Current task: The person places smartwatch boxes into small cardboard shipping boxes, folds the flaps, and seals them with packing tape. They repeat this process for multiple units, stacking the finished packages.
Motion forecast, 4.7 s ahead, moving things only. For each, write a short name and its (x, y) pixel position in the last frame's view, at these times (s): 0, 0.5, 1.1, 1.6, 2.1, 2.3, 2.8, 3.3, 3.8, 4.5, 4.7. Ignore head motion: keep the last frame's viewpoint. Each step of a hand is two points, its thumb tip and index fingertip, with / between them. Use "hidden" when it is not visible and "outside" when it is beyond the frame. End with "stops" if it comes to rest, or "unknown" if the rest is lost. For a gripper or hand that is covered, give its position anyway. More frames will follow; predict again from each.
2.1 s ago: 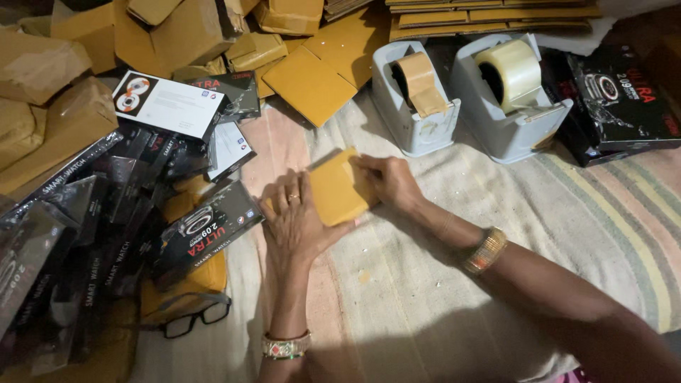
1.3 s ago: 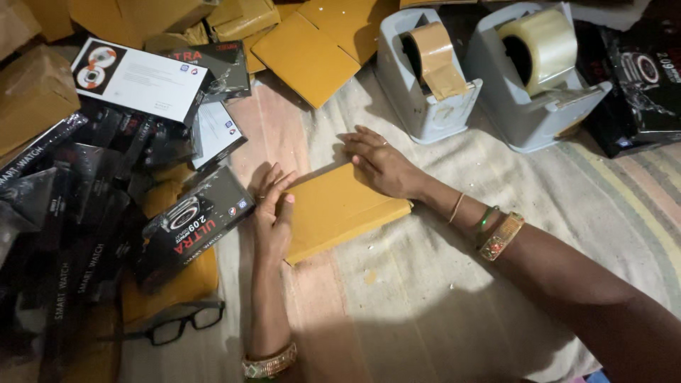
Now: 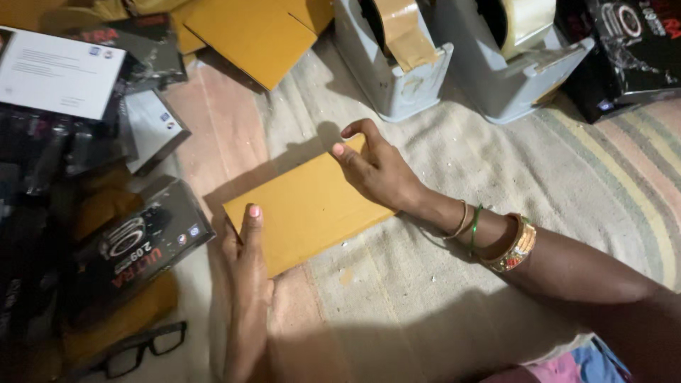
yellow cardboard shipping box: (306, 209) (304, 202) (317, 192) (345, 201) (337, 189) (318, 176) (316, 185) (325, 164) (333, 160) (328, 159) (327, 162)
left hand: (250, 209)/(244, 195) (250, 208)/(244, 207) (275, 215)/(268, 207) (317, 253)/(301, 236) (295, 231)/(267, 214) (234, 238)/(209, 195) (260, 194)/(252, 196) (259, 166)/(261, 168) (276, 159)/(273, 164) (239, 166)/(271, 156) (262, 160)/(269, 160)
right hand: (335, 147)/(343, 136) (335, 144)/(346, 132) (360, 118)/(368, 147) (377, 128)/(344, 125) (370, 109)/(357, 111) (358, 109)/(353, 110) (357, 116)/(359, 142) (369, 97)/(373, 115) (380, 100)/(363, 110) (383, 88)/(373, 112) (371, 104)/(364, 109)

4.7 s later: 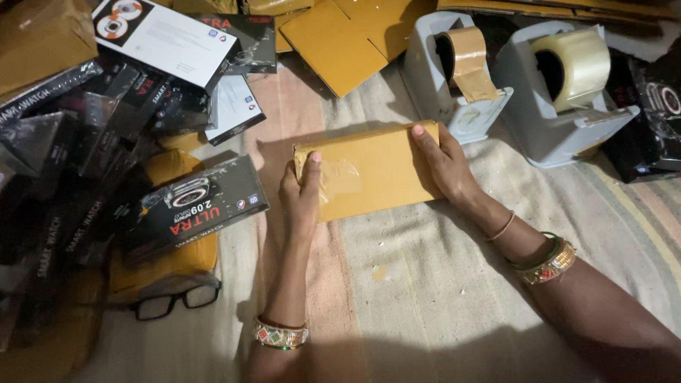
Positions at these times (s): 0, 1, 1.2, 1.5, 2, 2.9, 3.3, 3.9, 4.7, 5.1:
left hand: (312, 156)/(314, 160) (318, 161)/(321, 160) (325, 162)/(323, 154) (334, 169)/(329, 153) (281, 155)/(319, 153) (334, 172)/(325, 156) (332, 181)/(329, 178) outside (288, 185)/(270, 161) (225, 291)/(195, 272)
right hand: (421, 128)/(411, 134) (428, 124)/(410, 135) (431, 123)/(412, 132) (436, 122)/(415, 132) (431, 124)/(413, 136) (427, 124)/(408, 136) (437, 114)/(409, 132) (420, 118)/(394, 145) (397, 161)/(395, 163) (393, 167)/(392, 166)

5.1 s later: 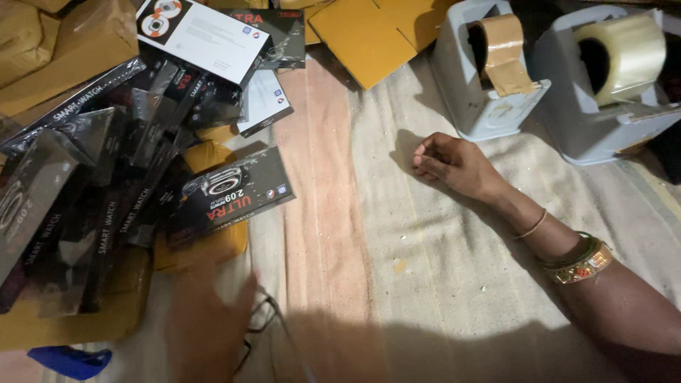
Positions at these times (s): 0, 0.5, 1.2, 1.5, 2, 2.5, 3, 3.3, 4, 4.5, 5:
black-framed eyeglasses: (255, 324) outside (211, 350) (144, 332) (142, 332) (142, 332) hidden hidden hidden hidden hidden
black Ultra smartwatch box: (229, 194) (229, 194) (229, 194) (229, 194) (223, 193) (401, 135) (389, 147) (386, 148) (471, 66) (475, 75) (471, 92)
yellow cardboard shipping box: hidden hidden hidden hidden hidden hidden outside outside (364, 221) (348, 219) (337, 204)
left hand: (254, 275)/(227, 256) (261, 359)/(245, 357) (202, 348)/(193, 332) (132, 309)/(101, 285) (253, 179)/(278, 172) (447, 160)/(452, 199) outside outside (481, 266)/(461, 241) (428, 232)/(397, 166) (409, 201)/(368, 125)
right hand: (418, 160)/(418, 158) (418, 161)/(417, 158) (415, 165)/(413, 160) (415, 162)/(414, 159) (416, 166)/(415, 163) (442, 131)/(423, 143) (426, 147)/(418, 146) (422, 153)/(414, 147) (514, 88)/(533, 72) (553, 74)/(552, 62) (548, 83)/(562, 52)

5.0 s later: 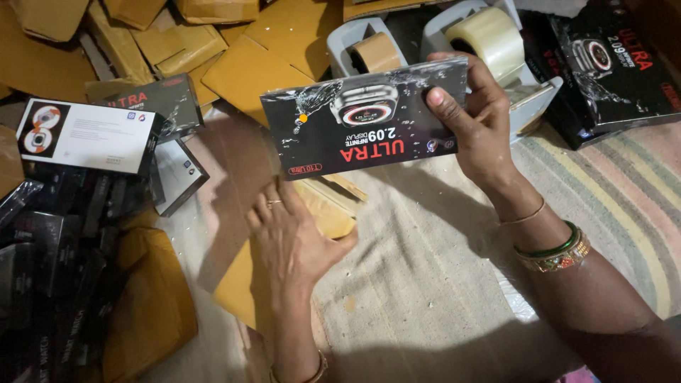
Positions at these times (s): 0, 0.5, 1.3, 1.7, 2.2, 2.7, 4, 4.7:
black Ultra smartwatch box: (367, 119) (384, 138) (368, 187) (333, 186) (347, 214) (343, 202) hidden hidden
yellow cardboard shipping box: (282, 255) (275, 250) (296, 240) (287, 238) (288, 241) (290, 238) (284, 245) (294, 242)
left hand: (352, 228)/(288, 171) (349, 225)/(274, 164) (380, 233)/(320, 163) (373, 226)/(295, 163) (366, 240)/(309, 184) (364, 231)/(307, 176) (354, 221)/(316, 179) (359, 224)/(344, 183)
right hand: (431, 94)/(436, 61) (443, 101)/(450, 49) (372, 176)/(378, 134) (360, 216)/(349, 198) (363, 226)/(358, 202) (358, 207)/(354, 160) (347, 243)/(329, 195) (349, 207)/(356, 198)

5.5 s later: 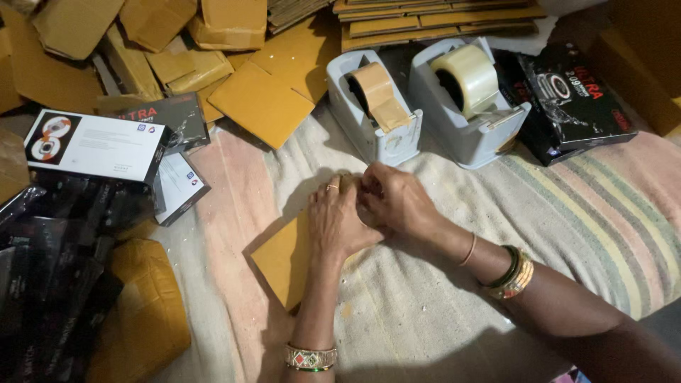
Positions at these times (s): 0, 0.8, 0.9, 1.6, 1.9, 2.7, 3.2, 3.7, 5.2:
left hand: (377, 229)/(354, 176) (377, 221)/(356, 173) (377, 223)/(354, 171) (381, 221)/(356, 173) (373, 208)/(356, 171) (380, 223)/(362, 174) (378, 208)/(358, 178) (384, 230)/(346, 165) (298, 229)/(276, 215)
right hand: (365, 194)/(369, 180) (363, 202)/(367, 183) (359, 200)/(360, 181) (363, 201)/(362, 189) (373, 218)/(373, 205) (369, 216)/(370, 209) (370, 225)/(377, 213) (372, 216)/(370, 207) (321, 212)/(313, 181)

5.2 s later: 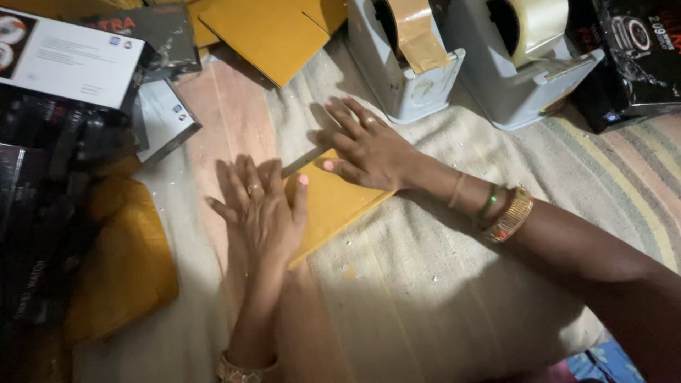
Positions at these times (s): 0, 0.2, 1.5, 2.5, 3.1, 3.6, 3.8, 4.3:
yellow cardboard shipping box: (322, 207) (325, 203) (326, 188) (310, 200) (320, 193) (316, 217) (333, 171) (334, 201)
piece of brown packing tape: hidden hidden hidden (415, 78) (420, 115) (410, 100) (434, 78) (401, 132)
left hand: (299, 183)/(275, 165) (306, 160)/(286, 140) (290, 183)/(257, 164) (372, 107)/(404, 36) (367, 188)/(356, 116) (364, 191)/(362, 157) (352, 126)/(335, 94) (330, 146)/(295, 122)
right hand: (326, 166)/(318, 130) (319, 158)/(309, 128) (367, 127)/(364, 92) (422, 76)/(431, 88) (429, 115)/(424, 113) (410, 97)/(412, 105) (441, 86)/(434, 93) (407, 125)/(405, 121)

